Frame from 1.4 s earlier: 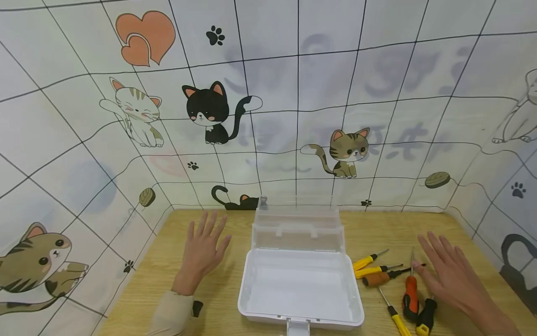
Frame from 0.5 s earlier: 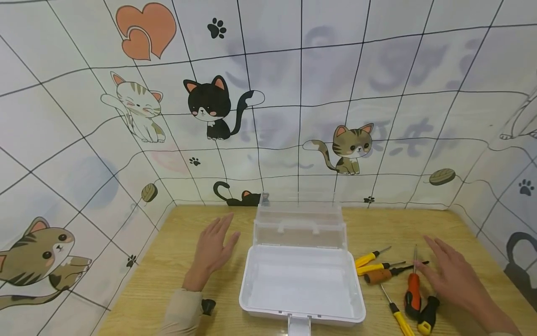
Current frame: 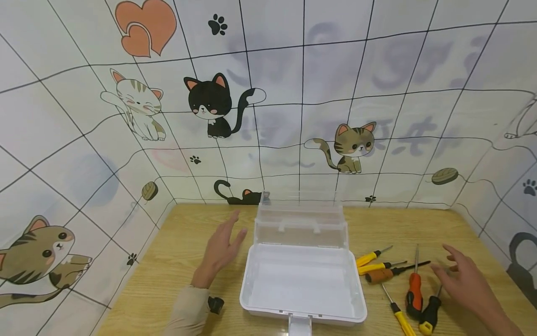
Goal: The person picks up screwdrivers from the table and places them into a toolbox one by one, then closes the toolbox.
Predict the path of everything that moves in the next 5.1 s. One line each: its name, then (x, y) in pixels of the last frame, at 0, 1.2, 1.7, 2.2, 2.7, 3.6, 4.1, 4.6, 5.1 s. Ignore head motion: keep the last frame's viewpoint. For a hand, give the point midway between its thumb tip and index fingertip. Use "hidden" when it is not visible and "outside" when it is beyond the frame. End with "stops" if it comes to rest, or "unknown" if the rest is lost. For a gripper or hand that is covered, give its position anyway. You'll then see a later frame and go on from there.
black and yellow screwdriver: (431, 311) (431, 311) (431, 311) (431, 311) (431, 311) (432, 308) (433, 307) (435, 307) (441, 307)
left hand: (245, 220) (260, 217) (259, 217) (261, 215) (265, 210) stops
right hand: (441, 253) (452, 273) (449, 272) (449, 273) (445, 273) (441, 277) (441, 278) (446, 282) (445, 284)

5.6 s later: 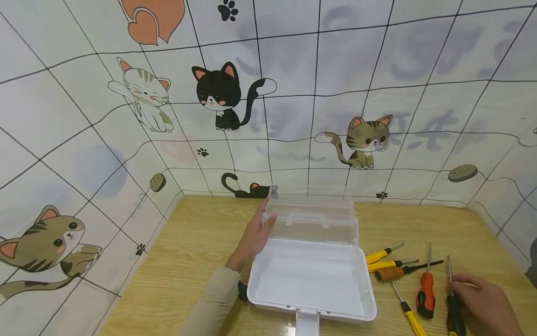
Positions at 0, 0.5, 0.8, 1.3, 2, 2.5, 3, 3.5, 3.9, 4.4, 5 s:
black and yellow screwdriver: (453, 307) (458, 304) (466, 300) (461, 296) (436, 283) (416, 267) (397, 265) (362, 253) (336, 259) (323, 271) (314, 283)
right hand: (458, 284) (460, 277) (457, 265) (445, 254) (415, 246) (397, 240) (376, 242) (347, 249) (325, 260) (312, 273) (307, 284)

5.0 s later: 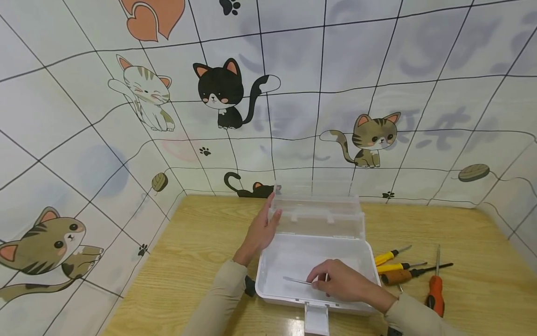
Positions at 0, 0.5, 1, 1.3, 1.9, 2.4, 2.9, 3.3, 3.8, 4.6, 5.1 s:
black and yellow screwdriver: (319, 286) (319, 290) (319, 290) (319, 291) (322, 293) (324, 297) (332, 292) stops
right hand: (312, 287) (314, 290) (314, 289) (314, 290) (314, 293) (316, 291) (325, 284) (351, 271) (387, 262) (431, 261) (440, 265)

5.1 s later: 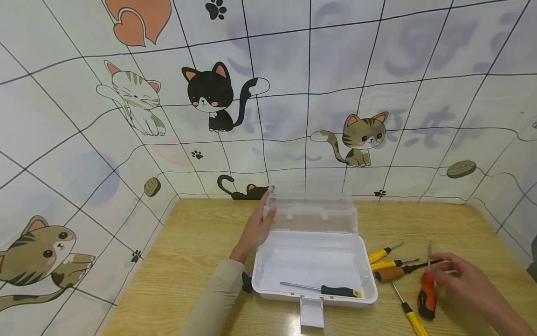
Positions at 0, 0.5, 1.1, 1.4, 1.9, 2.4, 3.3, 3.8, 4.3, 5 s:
orange and black screwdriver: (428, 287) (428, 287) (425, 285) (425, 285) (425, 283) (424, 283) (425, 281) (424, 280) (420, 276) (417, 265)
right hand: (431, 260) (433, 265) (429, 270) (428, 270) (429, 270) (429, 270) (432, 269) (430, 266) (426, 260) (421, 250)

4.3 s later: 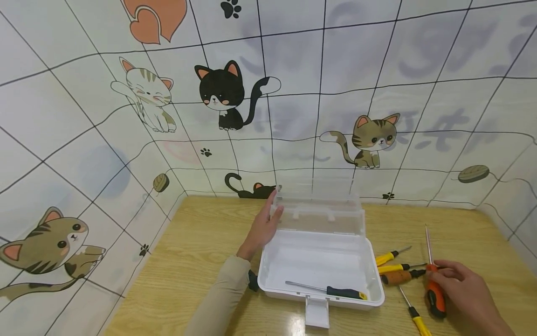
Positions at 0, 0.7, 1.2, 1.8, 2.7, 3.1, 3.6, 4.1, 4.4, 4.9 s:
orange and black screwdriver: (433, 279) (431, 268) (430, 263) (424, 258) (414, 253) (408, 251) (401, 249) (392, 248) (387, 247) (380, 247)
right hand: (435, 265) (429, 254) (428, 250) (420, 247) (408, 242) (402, 241) (395, 239) (388, 238) (382, 238) (374, 237)

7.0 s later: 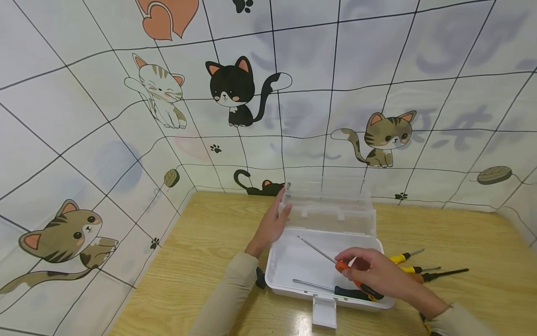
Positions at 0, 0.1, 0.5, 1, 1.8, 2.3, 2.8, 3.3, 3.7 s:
orange and black screwdriver: (347, 271) (346, 272) (343, 276) (341, 281) (340, 284) (341, 286) stops
right hand: (344, 268) (342, 270) (338, 275) (336, 279) (336, 281) (335, 280) (336, 282) stops

